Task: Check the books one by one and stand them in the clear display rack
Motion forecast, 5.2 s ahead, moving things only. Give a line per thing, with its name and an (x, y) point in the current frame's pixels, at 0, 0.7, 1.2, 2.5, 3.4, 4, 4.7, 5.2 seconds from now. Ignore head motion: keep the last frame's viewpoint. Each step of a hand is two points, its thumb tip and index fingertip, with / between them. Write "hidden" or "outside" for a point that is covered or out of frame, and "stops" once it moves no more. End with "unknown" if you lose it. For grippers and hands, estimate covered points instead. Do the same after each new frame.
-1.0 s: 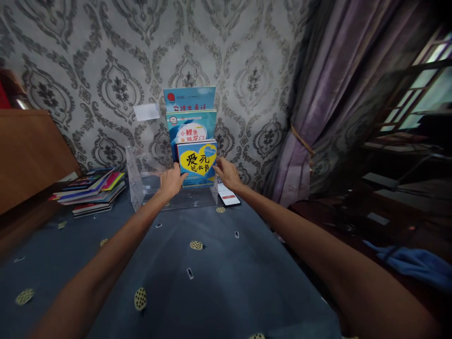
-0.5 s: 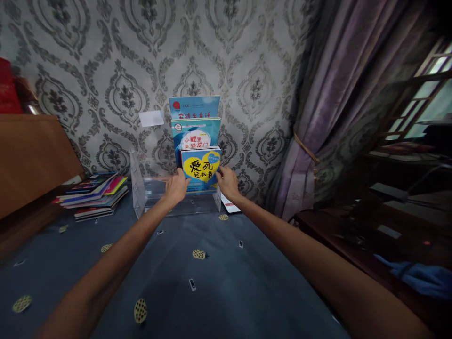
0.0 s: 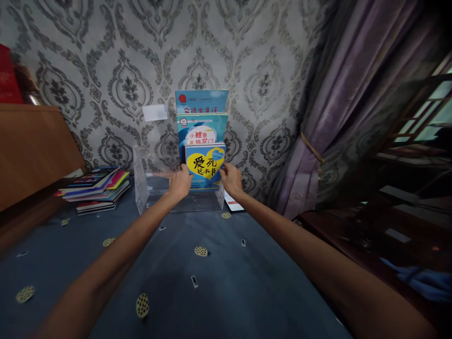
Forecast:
black book with colorful pictures: (92, 179) (92, 179) (92, 179) (98, 239) (157, 273) (159, 272) (154, 268) (150, 265)
left hand: (191, 175)/(185, 171) (178, 187)/(177, 180) (123, 196)/(125, 185) (104, 256)/(111, 245) (156, 255)/(157, 241) (155, 251)/(160, 239) (157, 243)/(163, 232) (172, 245)/(181, 236)
right hand: (221, 170)/(218, 168) (224, 178)/(223, 172) (183, 224)/(180, 221) (174, 237)/(169, 239) (168, 244)/(164, 241) (170, 252)/(170, 235) (178, 244)/(173, 231) (184, 234)/(178, 223)

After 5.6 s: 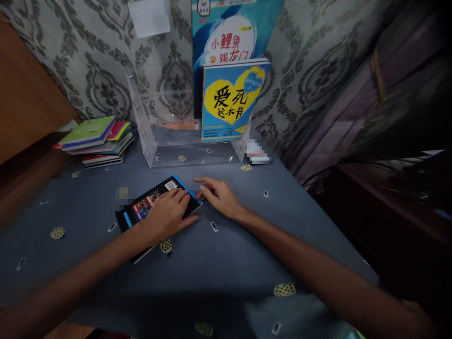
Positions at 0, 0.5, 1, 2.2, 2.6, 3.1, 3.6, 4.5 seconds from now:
black book with colorful pictures: (155, 213) (159, 216) (157, 214) (163, 203) (167, 209) stops
left hand: (198, 212)/(191, 199) (172, 184)/(177, 181) (181, 198)/(191, 193) (184, 185)/(191, 179) (187, 188)/(187, 181) (186, 186)/(187, 179) (179, 185)/(185, 178) (194, 203)/(185, 190)
right hand: (200, 186)/(190, 181) (198, 191)/(188, 188) (198, 204)/(187, 192) (197, 187)/(191, 180) (197, 188)/(188, 180) (198, 188)/(187, 180) (196, 188)/(185, 182) (193, 192)/(186, 185)

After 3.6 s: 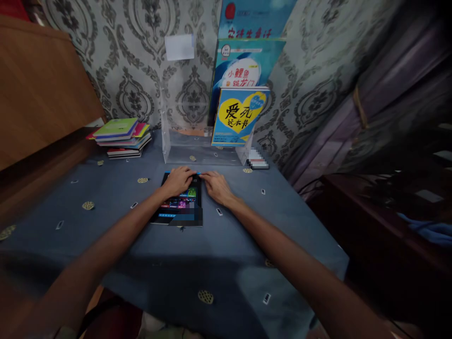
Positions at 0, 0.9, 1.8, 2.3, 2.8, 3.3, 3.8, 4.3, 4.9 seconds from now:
black book with colorful pictures: (179, 198) (181, 197) (179, 198) (183, 185) (183, 184) (184, 183) (180, 188) (179, 183) (176, 184)
left hand: (192, 178)/(196, 174) (204, 193)/(196, 182) (194, 226)/(200, 204) (198, 209)/(202, 194) (197, 204)/(197, 198) (192, 192)/(192, 189) (164, 180)/(156, 181) (164, 178)/(163, 176) (196, 175)/(198, 171)
right hand: (206, 181)/(196, 177) (203, 184)/(197, 179) (198, 186)/(195, 177) (200, 185)/(195, 178) (204, 193)/(196, 186) (200, 198)/(195, 192) (205, 191)/(196, 191) (200, 182)/(197, 176) (199, 181)/(198, 172)

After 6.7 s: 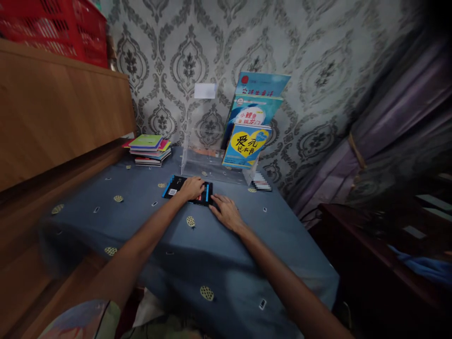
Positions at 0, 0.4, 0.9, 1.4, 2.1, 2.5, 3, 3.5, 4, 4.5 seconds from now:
black book with colorful pictures: (188, 190) (188, 192) (192, 197) (194, 197) (194, 198) (193, 198) (191, 197) stops
left hand: (204, 185)/(203, 186) (203, 186)/(204, 185) (204, 195)/(204, 194) (194, 195)/(202, 191) (185, 182)/(190, 178) (186, 182)/(192, 178) (186, 181)/(188, 178) (184, 178)/(186, 177) (186, 179)/(191, 179) (198, 180)/(205, 178)
right hand: (210, 205)/(210, 197) (211, 205)/(210, 198) (210, 204)/(211, 195) (209, 210)/(207, 204) (196, 185)/(193, 179) (201, 184)/(199, 178) (204, 184)/(202, 180) (202, 184)/(201, 179) (205, 185)/(203, 179) (211, 184)/(207, 173)

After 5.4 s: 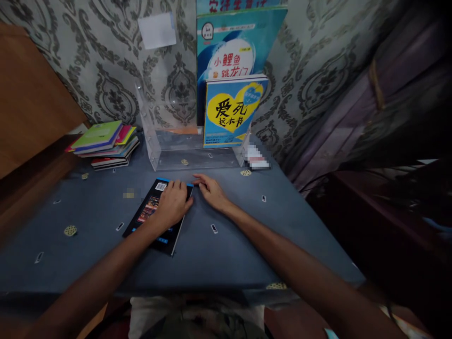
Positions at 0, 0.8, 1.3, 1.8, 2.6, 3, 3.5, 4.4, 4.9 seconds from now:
black book with colorful pictures: (160, 214) (155, 214) (155, 214) (155, 214) (157, 216) (159, 198) stops
left hand: (191, 196)/(186, 192) (188, 195)/(184, 197) (186, 193)/(182, 196) (186, 192)/(182, 196) (146, 248)/(158, 212) (156, 227)/(161, 199) (160, 223)/(164, 208) (157, 219)/(164, 212) (160, 223)/(164, 213)
right hand: (199, 185)/(191, 176) (199, 184)/(192, 175) (199, 185)/(192, 175) (199, 184)/(192, 174) (190, 191)/(184, 184) (182, 183)/(178, 176) (182, 189)/(176, 182) (182, 212)/(169, 210) (179, 228)/(171, 224)

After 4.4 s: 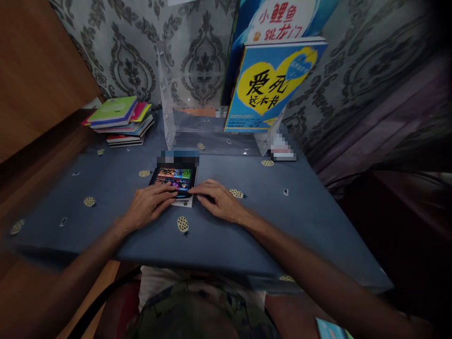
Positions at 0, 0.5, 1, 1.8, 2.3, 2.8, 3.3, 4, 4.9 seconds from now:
left hand: (173, 200)/(179, 194) (175, 205)/(178, 195) (169, 207)/(174, 196) (183, 215)/(189, 205) (193, 174)/(198, 168) (172, 160)/(179, 157) (166, 166)/(170, 160) (167, 166)/(168, 160) (165, 167)/(163, 156)
right hand: (198, 196)/(184, 193) (194, 211)/(186, 206) (193, 212)/(183, 207) (195, 204)/(187, 201) (194, 206)/(188, 204) (191, 197)/(186, 192) (174, 172)/(183, 158) (183, 173)/(190, 159) (190, 165)/(198, 146)

